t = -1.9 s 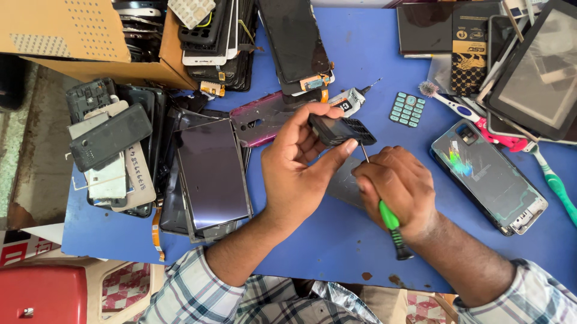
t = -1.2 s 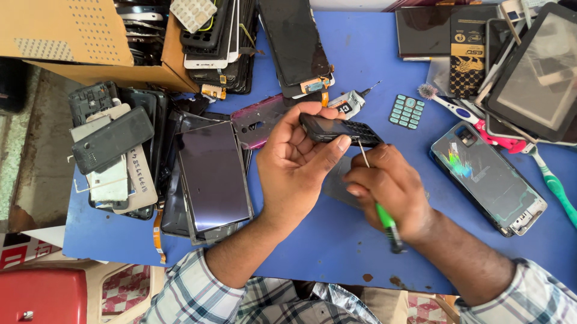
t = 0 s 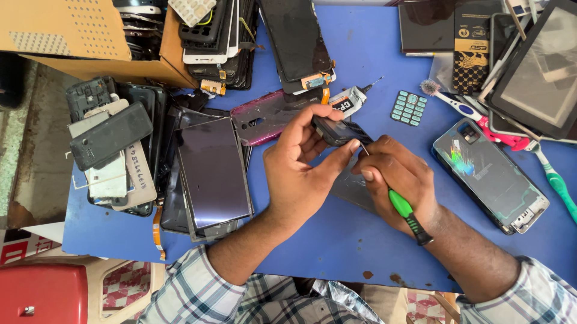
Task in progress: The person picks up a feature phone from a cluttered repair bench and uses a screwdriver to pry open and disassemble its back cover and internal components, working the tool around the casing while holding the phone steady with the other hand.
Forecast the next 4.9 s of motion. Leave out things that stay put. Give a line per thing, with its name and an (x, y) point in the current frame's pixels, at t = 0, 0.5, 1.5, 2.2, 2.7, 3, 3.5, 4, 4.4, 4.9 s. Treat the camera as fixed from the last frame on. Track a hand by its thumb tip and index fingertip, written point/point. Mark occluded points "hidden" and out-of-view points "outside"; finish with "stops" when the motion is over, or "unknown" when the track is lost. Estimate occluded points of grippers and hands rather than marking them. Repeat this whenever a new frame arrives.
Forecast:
black feature phone: (343, 132) (345, 128) (346, 121) (343, 110) (330, 103) (324, 104) (330, 118) (334, 123) (337, 127) (332, 123)
green and black screwdriver: (395, 195) (371, 198) (385, 191) (389, 178) (378, 164) (369, 146) (382, 157) (381, 162) (382, 168) (388, 163)
left hand: (353, 145)/(336, 109) (348, 143)/(325, 113) (353, 149)/(323, 130) (331, 128)/(312, 133) (325, 121)/(316, 88) (322, 118)/(314, 96) (298, 112)/(335, 114) (301, 112)/(346, 124) (304, 114)/(342, 134) (300, 123)/(327, 121)
right hand: (366, 163)/(363, 166) (347, 180)/(353, 158) (365, 162)/(376, 155) (364, 215)/(367, 143) (448, 230)/(357, 122) (369, 155)/(359, 115) (370, 151)/(374, 134) (371, 158)/(377, 143) (369, 161)/(375, 148) (374, 154)/(379, 141)

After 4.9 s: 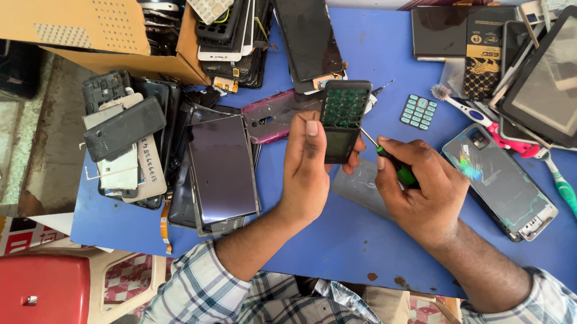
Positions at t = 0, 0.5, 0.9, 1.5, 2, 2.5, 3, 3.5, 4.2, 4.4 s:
black feature phone: (343, 123) (347, 128) (347, 130) (362, 138) (363, 134) (360, 133) (362, 126) (354, 124) (355, 131) (357, 123)
green and black screwdriver: (397, 166) (390, 166) (389, 166) (397, 156) (398, 157) (407, 155) (419, 138) (410, 123) (402, 130) (402, 129)
left hand: (311, 122)/(337, 122) (327, 135)/(344, 126) (324, 133)/(343, 128) (335, 136)/(357, 134) (335, 126)/(363, 129) (330, 120)/(360, 129) (340, 120)/(345, 112) (338, 115)/(343, 110) (333, 110)/(345, 115) (342, 117)/(349, 101)
right hand: (383, 156)/(389, 143) (379, 158)/(389, 142) (377, 160)/(386, 145) (387, 153)/(395, 136) (385, 150)/(395, 136) (390, 146)/(396, 132) (404, 131)/(413, 117) (402, 127)/(408, 88) (404, 141)/(385, 104) (412, 144)/(390, 102)

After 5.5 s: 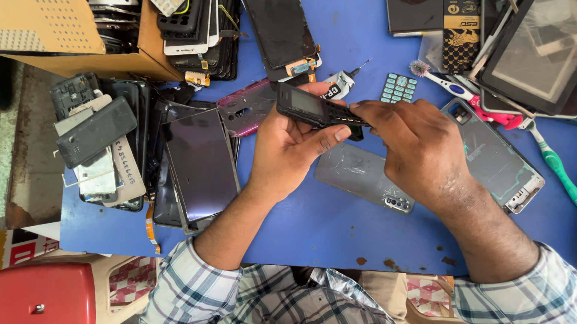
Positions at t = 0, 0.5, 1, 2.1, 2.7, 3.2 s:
left hand: (340, 134)/(328, 88) (338, 129)/(327, 94) (340, 134)/(331, 90) (336, 144)/(330, 103) (341, 137)/(336, 98) (342, 128)/(344, 109)
right hand: (390, 131)/(360, 105) (380, 121)/(363, 103) (382, 119)/(369, 93) (399, 120)/(371, 98) (399, 111)/(373, 89) (385, 110)/(367, 94)

